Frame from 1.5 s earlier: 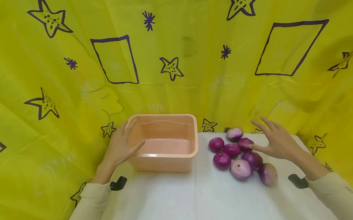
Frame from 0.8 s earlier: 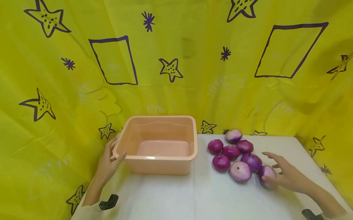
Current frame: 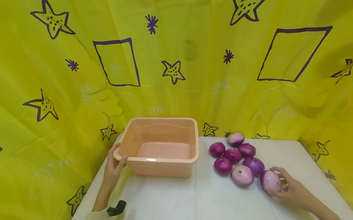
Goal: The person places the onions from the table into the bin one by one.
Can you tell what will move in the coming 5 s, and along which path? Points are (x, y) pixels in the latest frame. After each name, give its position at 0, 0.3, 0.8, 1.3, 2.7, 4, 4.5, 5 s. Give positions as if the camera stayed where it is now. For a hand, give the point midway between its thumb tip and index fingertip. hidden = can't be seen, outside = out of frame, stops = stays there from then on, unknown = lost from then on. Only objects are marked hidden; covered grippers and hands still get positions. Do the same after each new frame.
purple and white onion: (270, 182) (270, 182) (275, 171) (266, 139) (231, 116) (162, 122) (180, 147) (180, 147)
right hand: (273, 181) (272, 181) (277, 170) (268, 140) (233, 116) (163, 122) (168, 118) (177, 118)

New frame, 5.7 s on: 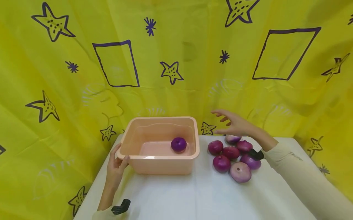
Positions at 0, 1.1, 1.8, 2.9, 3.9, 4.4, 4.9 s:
purple and white onion: (252, 161) (252, 161) (251, 161) (252, 161) (246, 119) (245, 114) (242, 111)
right hand: (216, 123) (254, 149) (253, 162) (254, 160) (248, 120) (247, 115) (244, 112)

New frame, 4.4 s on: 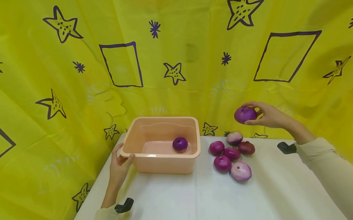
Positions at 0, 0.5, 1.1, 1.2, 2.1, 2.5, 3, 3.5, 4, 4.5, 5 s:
purple and white onion: (245, 115) (243, 111) (208, 110) (200, 111) (167, 122) (150, 145) stops
right hand: (248, 116) (245, 112) (208, 111) (201, 112) (167, 120) (170, 119) (182, 118) (212, 120) (235, 127) (247, 137) (250, 147)

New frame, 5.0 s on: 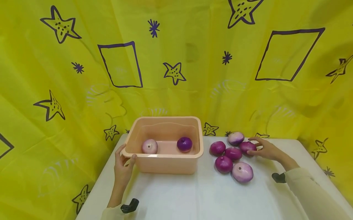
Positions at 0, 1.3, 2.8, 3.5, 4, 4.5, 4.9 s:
magenta red onion: (248, 149) (253, 141) (242, 114) (199, 113) (178, 118) (168, 121) (165, 123)
right hand: (251, 147) (255, 141) (245, 115) (203, 113) (181, 118) (170, 121) (167, 124)

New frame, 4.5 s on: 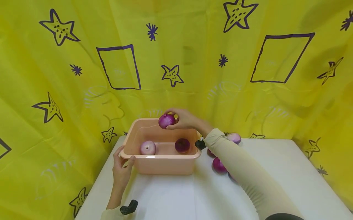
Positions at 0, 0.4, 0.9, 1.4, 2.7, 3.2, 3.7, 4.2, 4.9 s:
magenta red onion: (167, 121) (164, 124) (164, 126) (169, 149) stops
purple and white onion: (234, 138) (234, 138) (234, 138) hidden (233, 139) (233, 140) (233, 140) (237, 137) (240, 114)
right hand: (168, 122) (165, 125) (164, 126) (179, 122) (235, 139) (234, 140) (235, 140) (237, 138) (243, 116)

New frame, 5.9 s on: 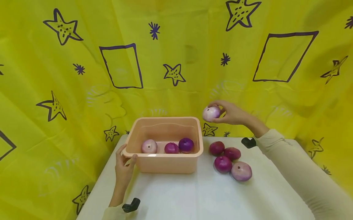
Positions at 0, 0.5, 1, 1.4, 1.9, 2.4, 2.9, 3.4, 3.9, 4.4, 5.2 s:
purple and white onion: (212, 113) (182, 119) (170, 124) (169, 125) (163, 141) stops
right hand: (213, 115) (183, 121) (170, 125) (169, 124) (173, 120) (196, 122) (224, 135) (239, 152) (244, 168) stops

